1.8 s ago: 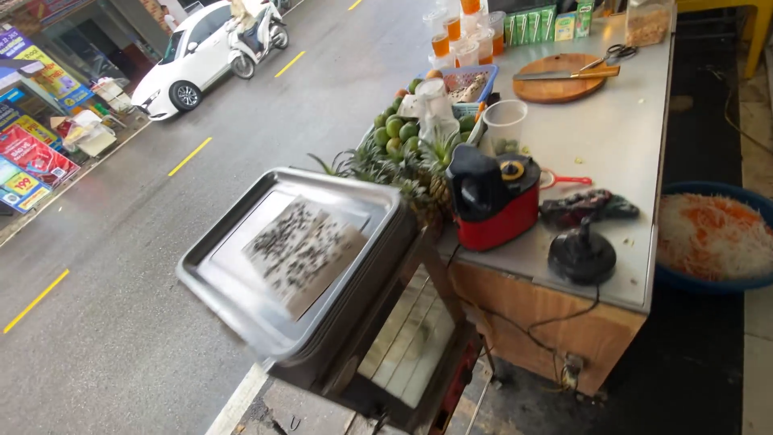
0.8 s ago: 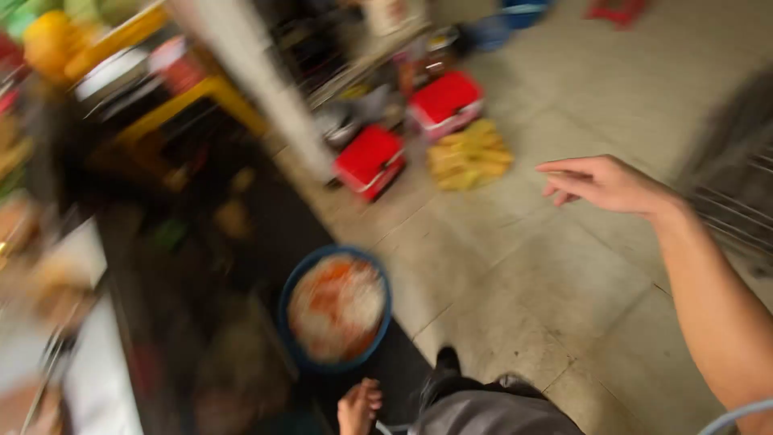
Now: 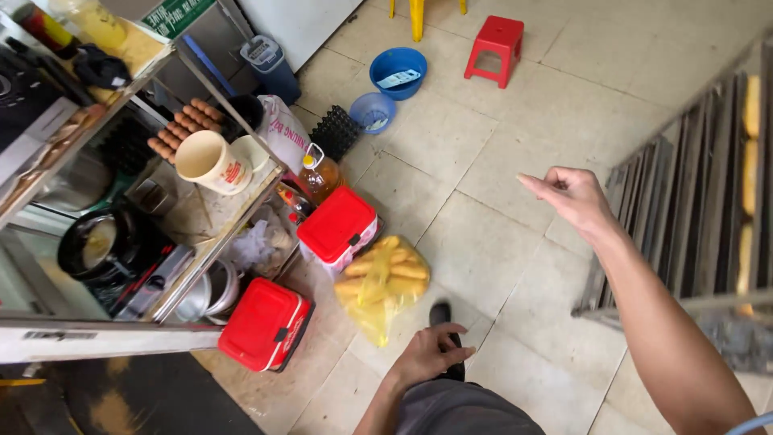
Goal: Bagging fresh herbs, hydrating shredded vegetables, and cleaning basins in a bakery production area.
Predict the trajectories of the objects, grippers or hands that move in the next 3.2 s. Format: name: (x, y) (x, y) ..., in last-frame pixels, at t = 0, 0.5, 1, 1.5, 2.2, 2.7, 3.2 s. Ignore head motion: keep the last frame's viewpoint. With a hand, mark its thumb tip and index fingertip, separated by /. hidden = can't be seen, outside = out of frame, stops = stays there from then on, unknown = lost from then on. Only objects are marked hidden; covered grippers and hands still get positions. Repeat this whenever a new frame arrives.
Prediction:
lavender plastic colander: (372, 114) (372, 114) (372, 114) (372, 114) (372, 114) (383, 99) (375, 81)
light blue vegetable slicer: (399, 79) (399, 79) (399, 79) (399, 79) (399, 79) (388, 60) (388, 87)
left hand: (470, 352)/(462, 330) (449, 95)/(445, 104) (426, 19)/(423, 33) (408, 44)/(415, 53) (395, 136)/(399, 143) (401, 115)/(398, 124) (392, 100)/(388, 106)
right hand: (530, 183)/(545, 201) outside outside (413, 45)/(416, 46) (406, 82)/(393, 71) (398, 58)/(397, 58) (384, 55)/(380, 57)

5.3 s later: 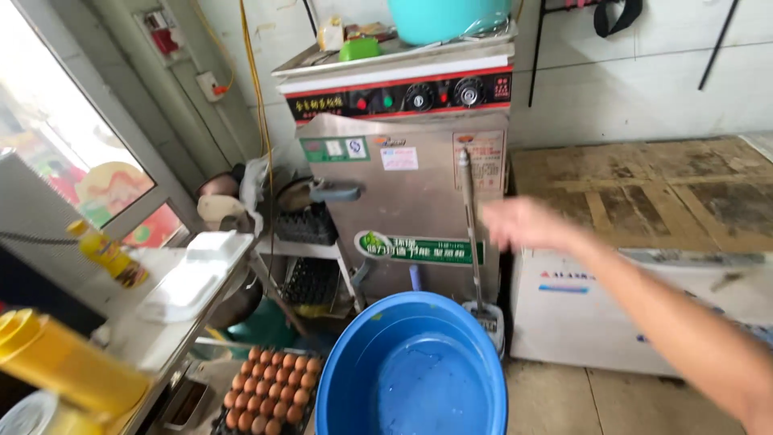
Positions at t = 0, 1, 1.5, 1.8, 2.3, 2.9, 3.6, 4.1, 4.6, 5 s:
large turquoise basin: (449, 17) outside (235, 233) outside hidden hidden outside outside outside outside
right hand: (484, 219)/(480, 226) outside unknown

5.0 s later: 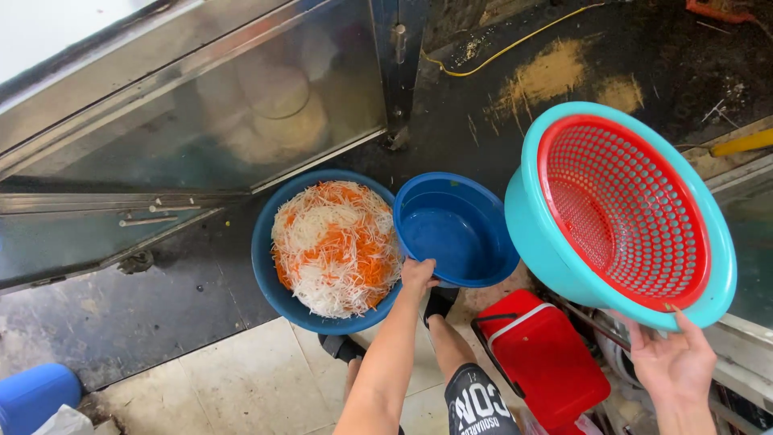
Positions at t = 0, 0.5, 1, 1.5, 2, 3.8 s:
empty blue plastic basin: (457, 230) (449, 193) (458, 177) (470, 155) (470, 155) hidden
large turquoise basin: (620, 217) (562, 227) (493, 223) (437, 235) (428, 239) (310, 290)
red plastic colander: (622, 214) (542, 212) (488, 212) (434, 226) (443, 242) (465, 177)
left hand: (434, 262)/(423, 258) (437, 229)/(428, 226) (424, 250)/(422, 249) (393, 293)/(388, 292) (386, 301)/(382, 300) (288, 410)/(279, 395)
right hand: (682, 312)/(667, 290) (589, 289)/(582, 279) (541, 285)/(534, 277) (492, 262)/(519, 239) (501, 264)/(517, 248) (467, 244)/(475, 240)

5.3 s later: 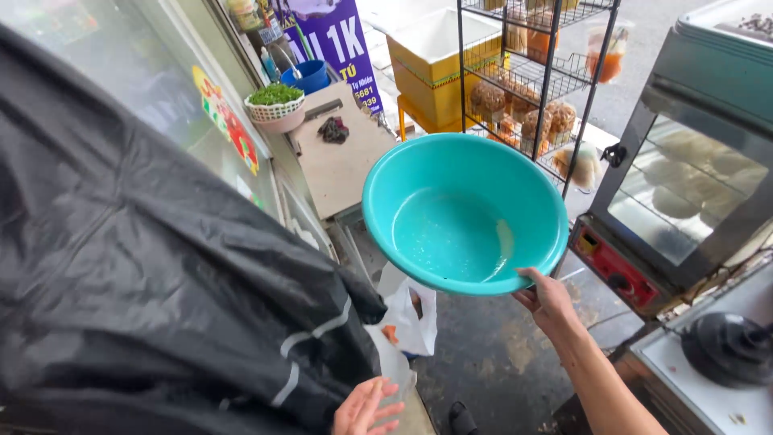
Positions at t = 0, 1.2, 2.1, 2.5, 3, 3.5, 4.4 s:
large turquoise basin: (465, 214) (351, 109) (362, 131) stops
left hand: (376, 387)/(386, 379) (394, 112)/(397, 119) (436, 149)/(431, 156) (512, 258)/(504, 268) (627, 432)/outside outside outside/(186, 412)
right hand: (523, 269)/(522, 272) (422, 84)/(416, 94) (328, 176)/(323, 187) (420, 288)/(423, 311) outside outside (225, 166)/(238, 121)

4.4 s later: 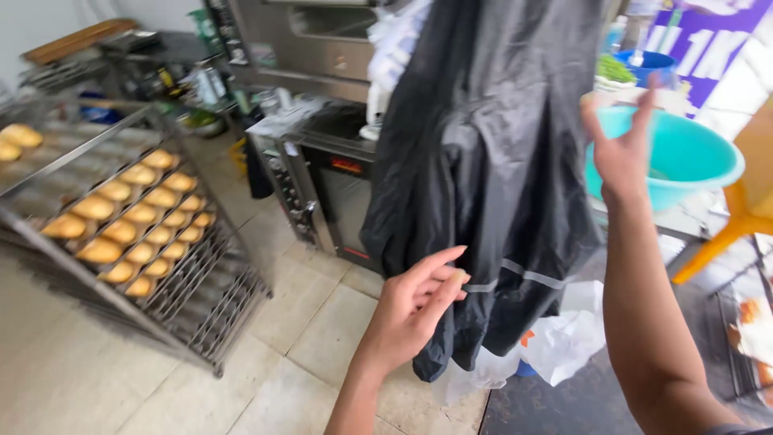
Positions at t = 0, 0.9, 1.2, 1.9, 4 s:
black raincoat: (489, 181) (483, 168) (472, 188) (479, 129) (421, 127)
translucent white plastic raincoat: (481, 372) (481, 372) (510, 167) (493, 185) (490, 186)
left hand: (454, 278)/(457, 247) (579, 144)/(594, 107) (551, 151)/(530, 144) (639, 119)/(634, 107) (546, 116)/(559, 91)
right hand: (591, 108)/(636, 78) (516, 259)/(511, 198) (563, 158)/(576, 136) (533, 225)/(532, 208) outside

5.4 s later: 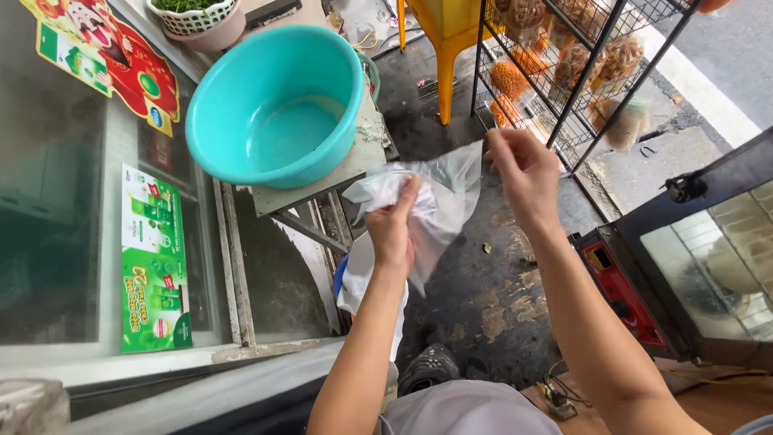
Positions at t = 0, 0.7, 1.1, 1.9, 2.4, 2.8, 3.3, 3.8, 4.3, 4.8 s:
clear plastic bag: (423, 205) (403, 28) outside outside outside outside outside outside outside outside
bunch of fresh green herbs: (187, 5) (187, 5) (187, 5) (187, 5) (187, 5) (187, 5) (191, 1) (185, 3) outside outside
left hand: (409, 187)/(409, 186) (320, 27)/(319, 39) outside outside outside outside outside outside outside outside
right hand: (496, 143)/(495, 134) (484, 13)/(484, 7) outside outside outside outside outside outside outside outside

